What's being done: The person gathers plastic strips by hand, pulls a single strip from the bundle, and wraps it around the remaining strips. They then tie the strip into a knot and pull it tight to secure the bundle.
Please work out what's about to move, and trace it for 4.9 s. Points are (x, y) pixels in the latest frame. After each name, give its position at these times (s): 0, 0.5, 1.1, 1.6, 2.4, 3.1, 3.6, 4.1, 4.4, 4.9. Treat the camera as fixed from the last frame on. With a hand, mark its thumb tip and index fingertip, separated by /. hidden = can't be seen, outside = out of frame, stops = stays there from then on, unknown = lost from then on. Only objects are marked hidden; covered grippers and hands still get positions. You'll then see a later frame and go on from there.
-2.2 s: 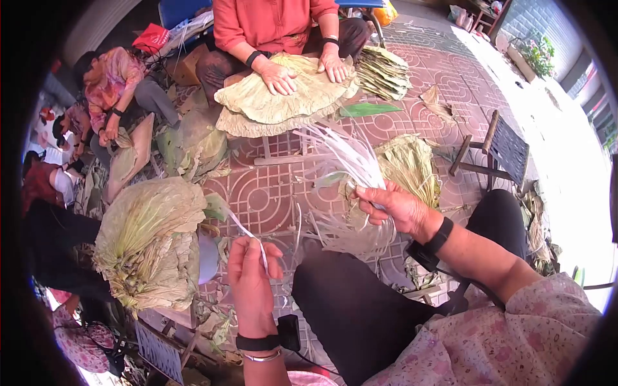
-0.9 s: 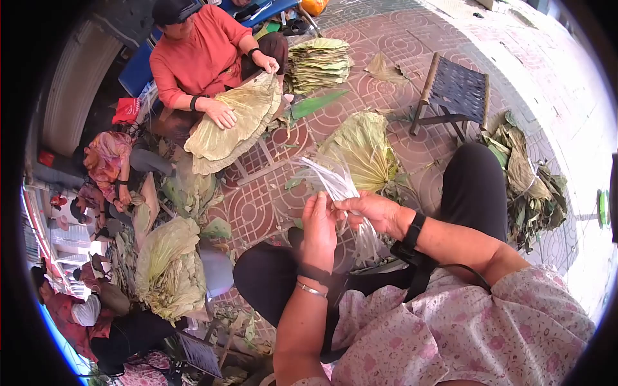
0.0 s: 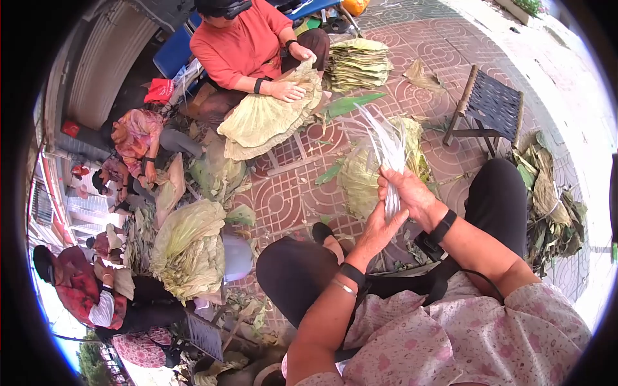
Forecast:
bundle of white plastic strips: (392, 183) (415, 175) (395, 180) (404, 196) (362, 226) (386, 187) (381, 191) (380, 206) stops
left hand: (404, 209)/(401, 202) (391, 217)/(386, 216) (403, 218)/(381, 184) (402, 224)/(400, 230) (370, 219)/(370, 232) (370, 212)/(372, 209) (373, 218)/(368, 209) (370, 214)/(370, 203) (369, 216)/(376, 199) (371, 209)/(374, 203)
right hand: (382, 166)/(380, 171) (432, 121)/(424, 131) (381, 173)/(385, 178) (405, 152)/(405, 155) (386, 230)/(361, 202) (393, 186)/(387, 191) (380, 202)/(370, 186) (388, 214)/(386, 203) (384, 226)/(381, 220) (381, 214)/(379, 200)

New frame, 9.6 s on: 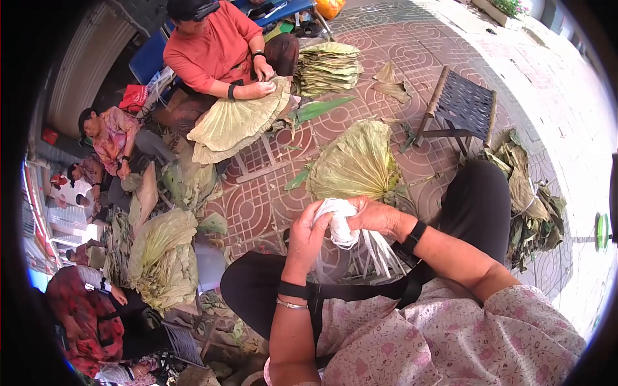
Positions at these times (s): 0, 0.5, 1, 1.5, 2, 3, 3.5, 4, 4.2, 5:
bundle of white plastic strips: (340, 220) (339, 220) (345, 228) (351, 206) (347, 211) (347, 209) (346, 208) (346, 207) (345, 209) (338, 211)
left hand: (328, 215)/(326, 202) (331, 220)/(329, 202) (346, 234)/(347, 225) (342, 222)/(337, 209) (326, 212)/(327, 204) (349, 220)/(341, 204) (338, 218)/(332, 206) (339, 219)/(330, 206) (338, 221)/(332, 212) (329, 215)/(327, 206)
right hand: (340, 228)/(329, 217) (332, 219)/(329, 205) (342, 225)/(336, 220) (352, 203)/(349, 200) (347, 208)/(341, 204) (349, 210)/(348, 204) (345, 214)/(338, 208) (346, 214)/(340, 207) (345, 214)/(342, 204) (337, 216)/(337, 205)

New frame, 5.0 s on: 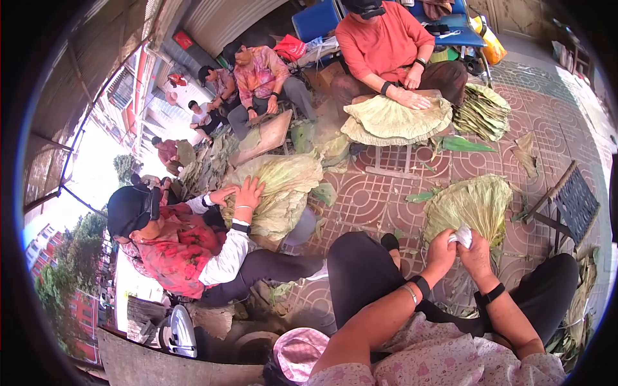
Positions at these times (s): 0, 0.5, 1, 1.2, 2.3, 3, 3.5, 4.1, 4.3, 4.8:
bundle of white plastic strips: (462, 239) (460, 237) (467, 243) (473, 238) (470, 243) (460, 250) (457, 252) stops
left hand: (453, 239)/(455, 231) (453, 238)/(460, 223) (456, 246)/(463, 238) (464, 242)/(470, 236) (463, 240)/(469, 239) (460, 240)/(461, 245) (455, 243)/(458, 244) (453, 244)/(456, 241) stops
right hand: (460, 243)/(464, 234) (462, 240)/(463, 232) (464, 249)/(465, 240) (473, 242)/(476, 229) (477, 240)/(471, 229) (471, 251)/(462, 224) (468, 249)/(457, 232) (467, 252)/(462, 241) (467, 253)/(460, 245) (467, 254)/(457, 245)

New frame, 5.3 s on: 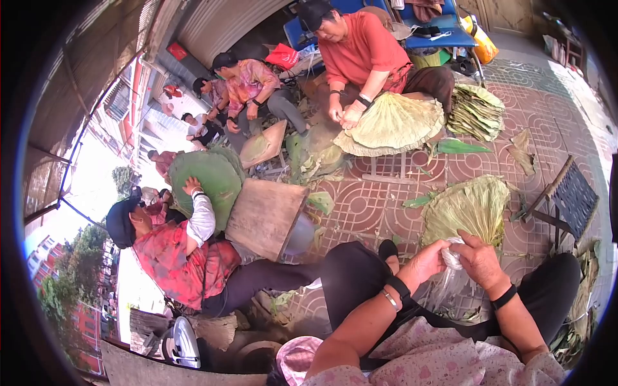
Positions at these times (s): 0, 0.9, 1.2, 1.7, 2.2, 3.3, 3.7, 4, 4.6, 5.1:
bundle of white plastic strips: (452, 257) (458, 250) (460, 256) (462, 260) (474, 263) (465, 269) (461, 256) (464, 254) (464, 253) (476, 260)
left hand: (447, 242)/(455, 244) (457, 241)/(456, 223) (470, 259)/(468, 235) (469, 265)/(470, 243) (473, 261)/(470, 233) (457, 248)/(457, 249) (452, 236)/(453, 236) (455, 234)/(456, 236) (462, 232)/(465, 226) (484, 258)/(485, 245)
right hand: (465, 258)/(456, 248) (465, 245)/(460, 236) (464, 249)/(461, 242) (465, 253)/(459, 247) (474, 253)/(466, 246) (467, 259)/(464, 254) (465, 249)/(463, 238) (467, 249)/(468, 237) (470, 246)/(468, 234) (478, 246)/(475, 241)

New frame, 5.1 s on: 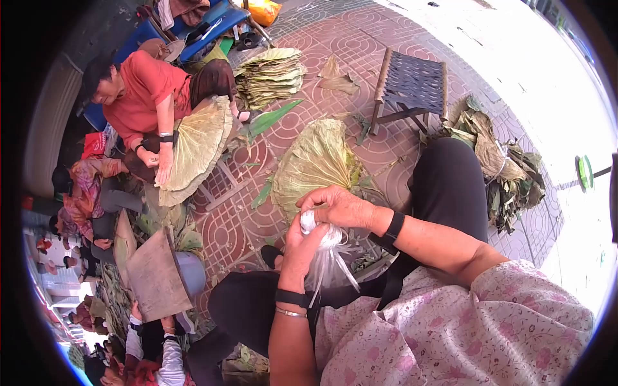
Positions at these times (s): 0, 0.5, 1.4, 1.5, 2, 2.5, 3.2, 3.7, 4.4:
bundle of white plastic strips: (321, 232) (322, 227) (310, 217) (306, 219) (318, 211) (317, 205) (314, 209) (299, 206) (283, 222)
left hand: (325, 225)/(320, 210) (330, 222)/(329, 210) (291, 207)/(311, 204) (281, 209)/(308, 207) (299, 209)/(316, 204) (327, 211)/(329, 211) (314, 210)/(324, 214) (294, 211)/(294, 203) (268, 212)/(275, 205)
right hand: (311, 218)/(304, 216) (315, 205)/(307, 204) (308, 178)/(303, 174) (306, 179)/(303, 178) (304, 189)/(302, 186) (305, 184)/(303, 181) (301, 202)/(296, 186) (303, 214)/(295, 187) (299, 242)/(293, 228)

